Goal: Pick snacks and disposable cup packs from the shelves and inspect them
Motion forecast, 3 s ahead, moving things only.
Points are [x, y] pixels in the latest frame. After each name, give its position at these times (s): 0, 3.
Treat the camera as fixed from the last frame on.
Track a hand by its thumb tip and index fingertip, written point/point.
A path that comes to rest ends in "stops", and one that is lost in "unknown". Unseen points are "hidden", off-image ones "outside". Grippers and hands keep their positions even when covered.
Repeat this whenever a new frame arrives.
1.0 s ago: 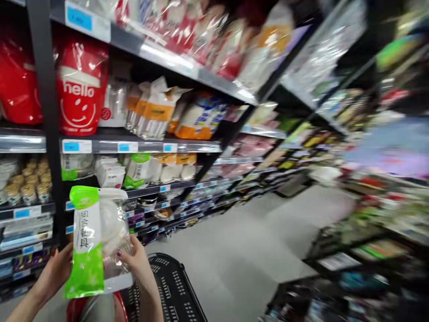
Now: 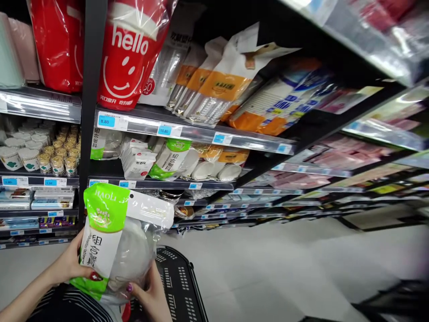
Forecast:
green and clear disposable tableware pack: [122, 243] [102, 281]
left hand: [97, 272]/[97, 223] [60, 271]/[83, 241]
right hand: [128, 282]/[138, 246] [111, 290]/[124, 262]

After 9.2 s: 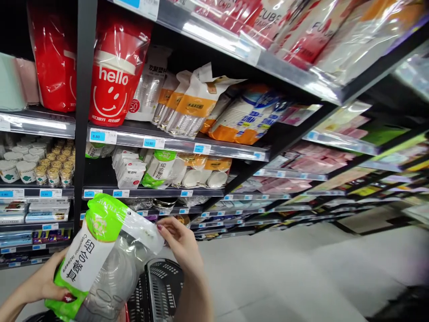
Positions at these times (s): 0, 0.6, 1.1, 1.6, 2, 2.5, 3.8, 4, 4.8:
green and clear disposable tableware pack: [104, 262] [104, 269] [106, 261] [99, 267] [100, 267] [152, 272] [117, 269] [115, 265] [110, 270]
left hand: [70, 292]/[80, 248] [65, 303]/[88, 251] [46, 237]/[61, 226] [53, 226]/[58, 230] [57, 225]/[62, 228] [85, 286]/[112, 260] [85, 294]/[99, 259] [83, 295]/[95, 258] [76, 294]/[89, 263]
right hand: [155, 224]/[154, 222] [115, 202]/[117, 209] [135, 205]/[134, 209] [149, 239]/[149, 241] [152, 243]/[151, 246] unknown

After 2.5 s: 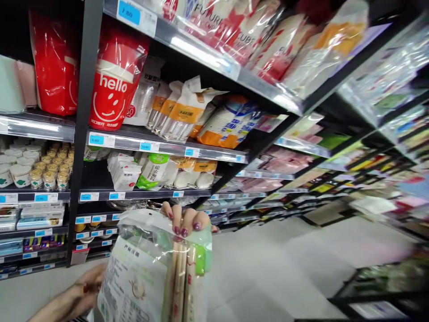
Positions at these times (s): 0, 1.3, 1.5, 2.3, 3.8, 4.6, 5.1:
green and clear disposable tableware pack: [153, 271] [119, 271] [117, 267] [111, 272] [118, 256] [112, 253] [84, 240]
left hand: [88, 291]/[112, 262] [86, 299]/[99, 262] [85, 300]/[95, 262] [78, 300]/[89, 268] [85, 287]/[96, 257] [88, 260]/[91, 254] [87, 258]/[90, 271]

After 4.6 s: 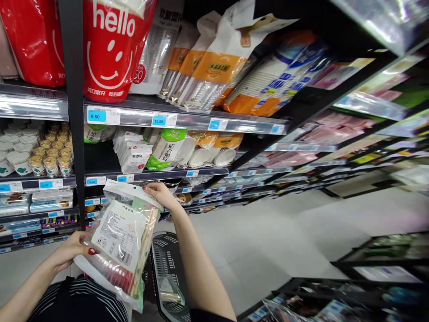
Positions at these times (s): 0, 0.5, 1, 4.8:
green and clear disposable tableware pack: [122, 241] [91, 230] [92, 253] hidden
green and clear disposable tableware pack: [99, 133] [99, 133] [99, 133] [108, 151]
left hand: [96, 249]/[100, 242] [97, 245]/[101, 256] [81, 252]/[89, 254] unknown
right hand: [143, 188]/[146, 194] [124, 174]/[128, 177] [129, 176]/[127, 177] [129, 137]/[123, 132]

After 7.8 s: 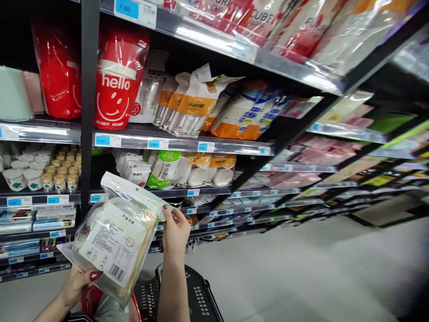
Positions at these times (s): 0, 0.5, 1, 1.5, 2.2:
green and clear disposable tableware pack: [115, 238] [112, 234] [95, 243] [91, 226] [105, 226]
left hand: [94, 268]/[95, 244] [96, 263]/[96, 238] [77, 243]/[97, 241] [108, 265]/[110, 264] [85, 260]/[87, 241]
right hand: [163, 206]/[165, 213] [153, 198]/[156, 205] [149, 210]/[141, 189] [119, 203]/[119, 194] [121, 206]/[123, 203]

